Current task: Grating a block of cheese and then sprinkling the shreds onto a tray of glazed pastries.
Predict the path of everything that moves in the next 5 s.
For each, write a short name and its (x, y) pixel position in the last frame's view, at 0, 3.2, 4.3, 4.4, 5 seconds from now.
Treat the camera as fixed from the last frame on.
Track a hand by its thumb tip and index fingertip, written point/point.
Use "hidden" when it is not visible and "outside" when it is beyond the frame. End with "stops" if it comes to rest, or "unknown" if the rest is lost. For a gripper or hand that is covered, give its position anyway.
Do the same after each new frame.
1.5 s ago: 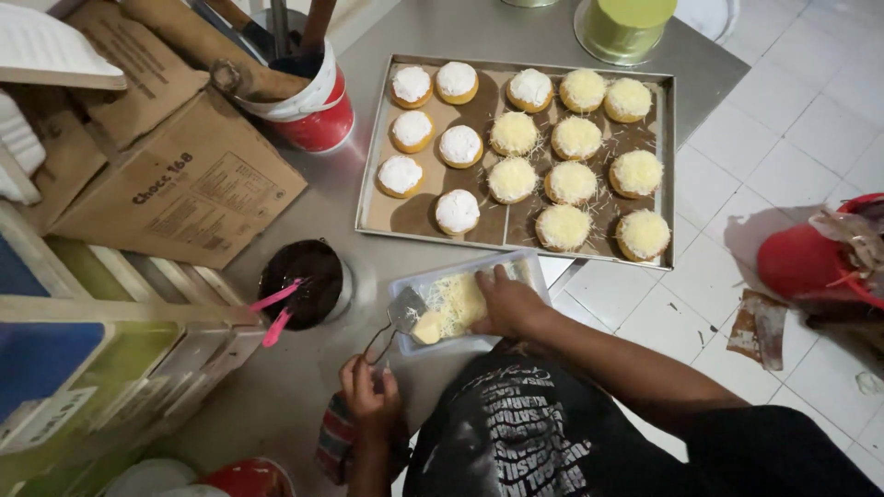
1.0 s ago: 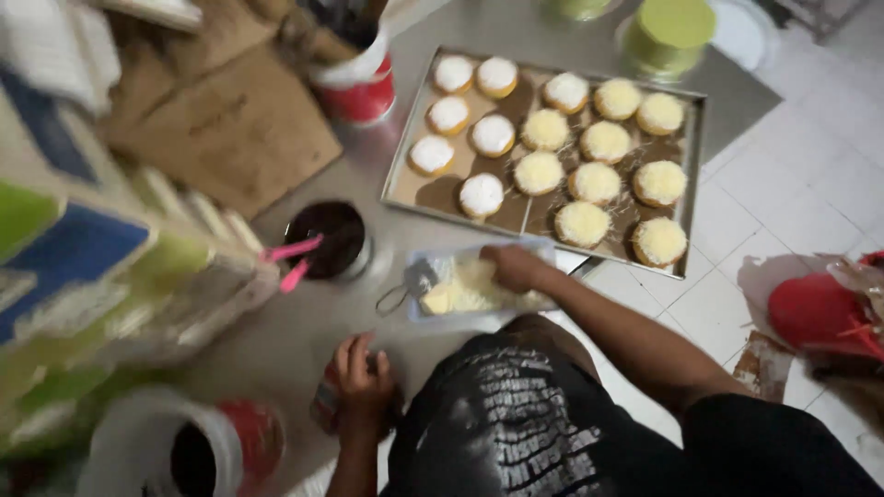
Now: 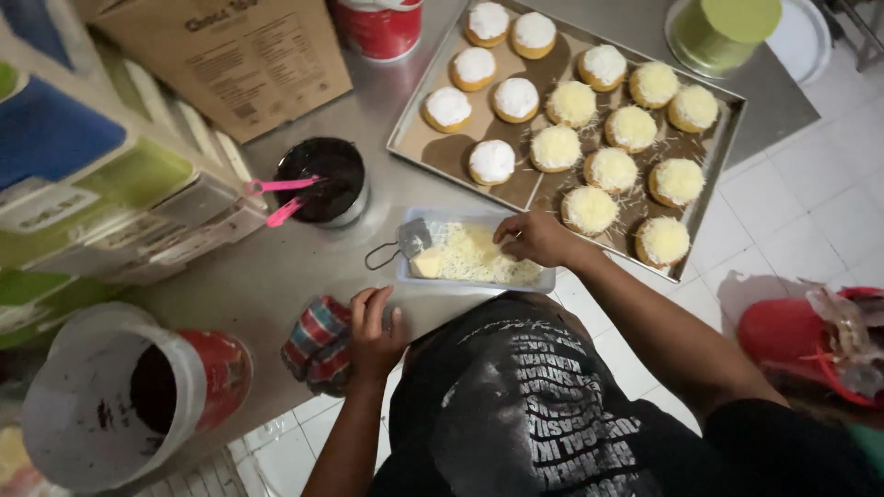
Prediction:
left hand: (392, 308)/(392, 288) outside (428, 372)/(421, 364) (415, 379)/(410, 370) (409, 385)/(412, 396)
right hand: (504, 250)/(496, 240) (610, 57)/(595, 57) (503, 259)/(488, 256) (500, 256)/(491, 255) (513, 257)/(505, 252)

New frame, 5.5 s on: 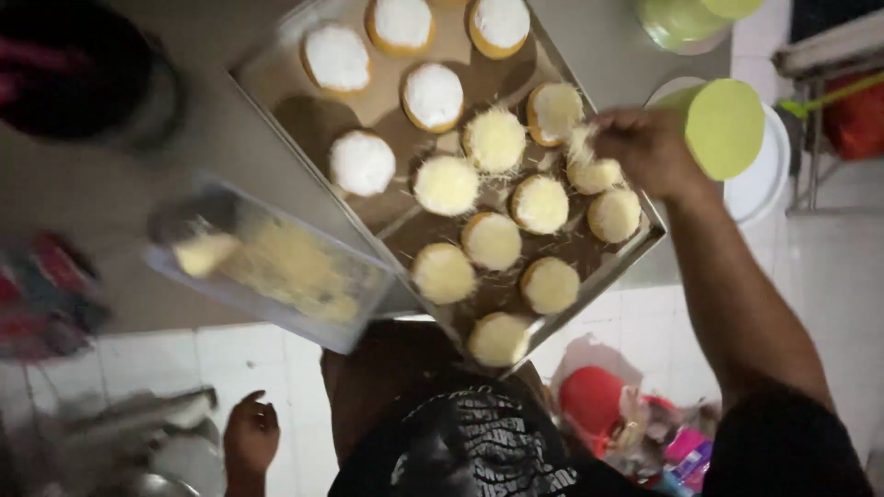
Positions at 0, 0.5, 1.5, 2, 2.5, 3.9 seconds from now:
pinch of shredded cheese: (581, 142) (558, 102) hidden hidden hidden hidden
left hand: (265, 405)/(270, 420) outside/(382, 488) outside outside stops
right hand: (595, 139)/(584, 121) (569, 111)/(561, 103) (561, 111)/(543, 126) (551, 97)/(553, 114) (543, 85)/(525, 91) (588, 125)/(562, 81)

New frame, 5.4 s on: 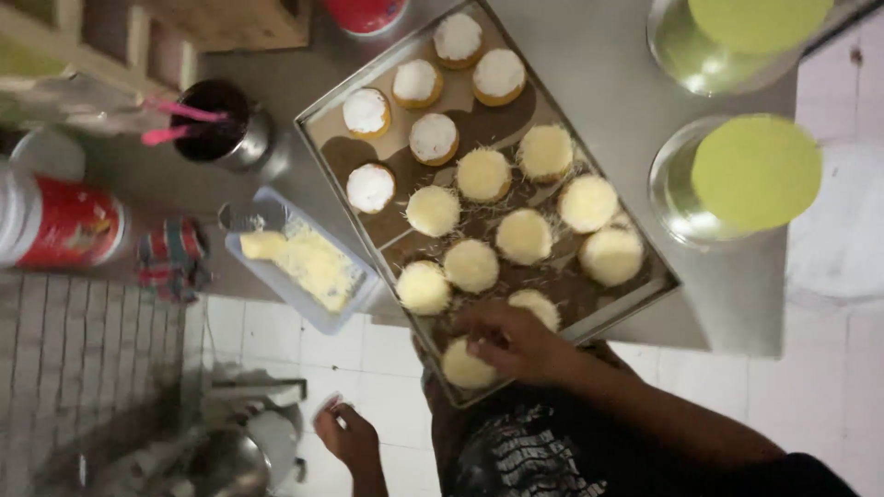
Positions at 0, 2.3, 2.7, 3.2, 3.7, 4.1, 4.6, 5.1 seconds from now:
left hand: (335, 407)/(338, 400) outside/(377, 495) outside outside outside outside outside outside
right hand: (471, 346)/(456, 326) (541, 129)/(531, 129) (556, 134)/(541, 129) (557, 175)/(550, 169) (592, 150)/(584, 156) (549, 221)/(549, 162) (532, 179)/(535, 128) (520, 195)/(520, 140)

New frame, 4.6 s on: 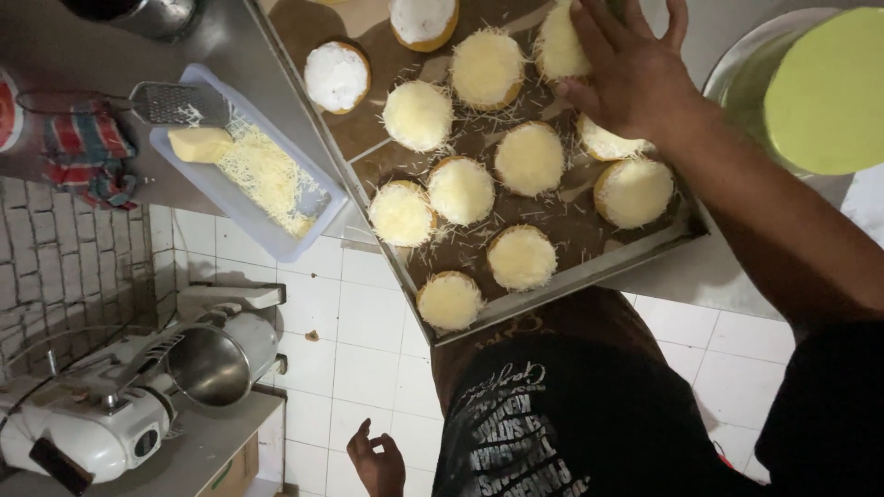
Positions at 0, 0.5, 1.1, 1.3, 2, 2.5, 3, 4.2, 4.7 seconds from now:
left hand: (380, 439)/(368, 420) (379, 440)/(366, 422) (318, 408)/(311, 394) (261, 362)/(260, 348) (206, 297)/(207, 280) (152, 258)/(144, 244) (116, 174)/(93, 141) (54, 114)/(33, 84) (39, 134)/(10, 103)
right hand: (562, 84)/(580, 6) (542, 106)/(554, 23) (486, 204)/(470, 178) (336, 327)/(358, 314) (272, 311)/(284, 297) (276, 228)/(247, 181) (302, 210)/(286, 192) (358, 90)/(361, 67) (388, 71)/(386, 58)

